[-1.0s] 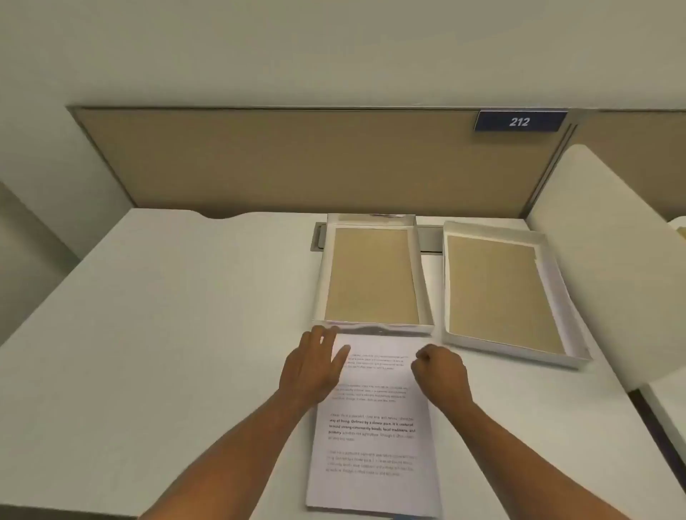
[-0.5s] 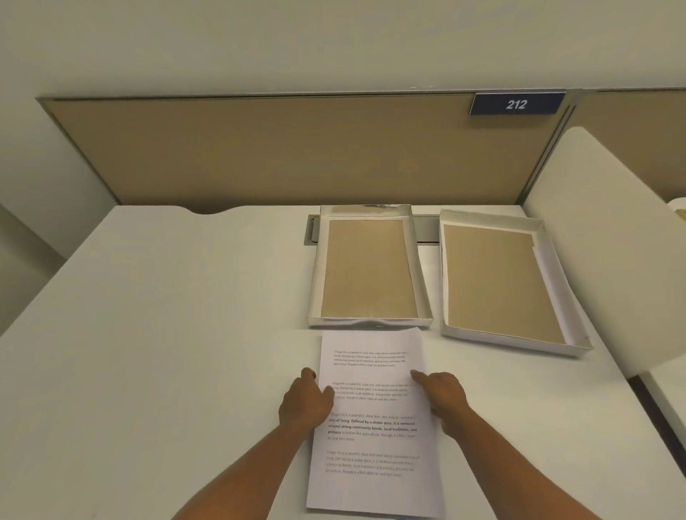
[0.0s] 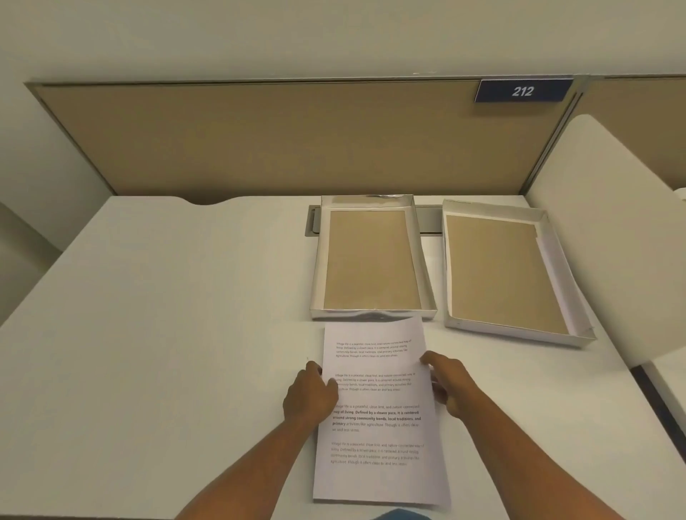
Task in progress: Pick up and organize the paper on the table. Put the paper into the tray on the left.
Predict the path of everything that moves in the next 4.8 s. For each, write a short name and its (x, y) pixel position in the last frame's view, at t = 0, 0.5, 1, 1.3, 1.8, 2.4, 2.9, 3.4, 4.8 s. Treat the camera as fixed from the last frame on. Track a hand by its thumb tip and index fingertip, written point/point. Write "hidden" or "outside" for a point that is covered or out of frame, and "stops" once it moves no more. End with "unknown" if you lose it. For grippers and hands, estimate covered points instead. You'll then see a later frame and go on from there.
stack of printed white paper: (378, 407) (379, 406) (382, 399) (379, 371) (382, 328) (390, 334) (385, 284) (375, 247) (369, 255)
left hand: (333, 377)/(320, 373) (332, 377)/(320, 375) (329, 362)/(322, 368) (332, 333)/(344, 331) (341, 317)/(341, 314) (351, 358)/(347, 342) (353, 310)/(346, 299) (351, 252)/(349, 251) (344, 309)/(328, 284)
right hand: (423, 364)/(420, 372) (412, 349)/(411, 365) (412, 352)/(409, 354) (413, 328)/(405, 318) (427, 316)/(431, 297) (425, 352)/(430, 335) (425, 308)/(426, 304) (410, 250)/(411, 255) (406, 303)/(409, 263)

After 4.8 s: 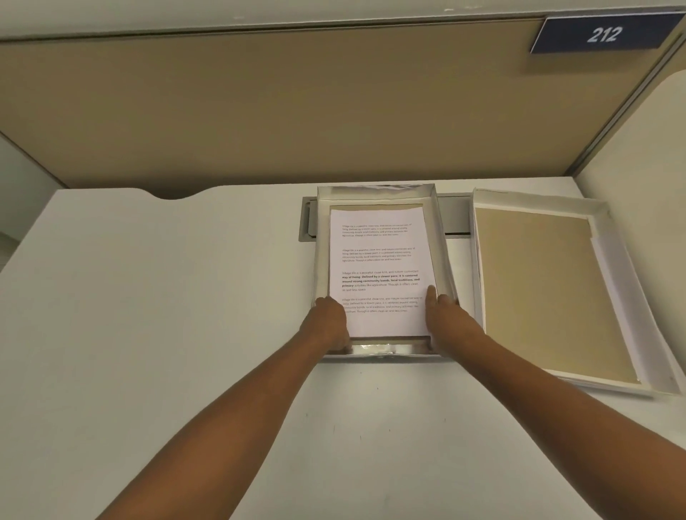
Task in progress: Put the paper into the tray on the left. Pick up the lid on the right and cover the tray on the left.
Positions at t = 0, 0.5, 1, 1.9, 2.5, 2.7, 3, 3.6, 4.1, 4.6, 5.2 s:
white box lid with floral patches: (560, 289) (560, 289) (560, 289) (560, 289) (560, 289) (560, 292) (578, 272) (484, 178) (429, 206) (393, 259) (387, 265)
left hand: (351, 346)/(330, 309) (354, 339)/(324, 285) (348, 237)/(333, 209) (336, 233)/(334, 215) (354, 240)/(351, 219) (363, 260)/(357, 227) (367, 271)/(361, 240) (381, 231)/(383, 238) (328, 237)/(355, 251) (316, 262)/(319, 286) (319, 263)/(313, 287)
right hand: (429, 338)/(433, 284) (418, 326)/(438, 270) (419, 221)/(432, 215) (420, 218)/(420, 211) (466, 271)/(489, 263) (493, 292)/(489, 289) (526, 266)/(531, 261) (549, 164)/(527, 165) (551, 180)/(536, 198) (459, 266)/(459, 283) (446, 263)/(444, 278)

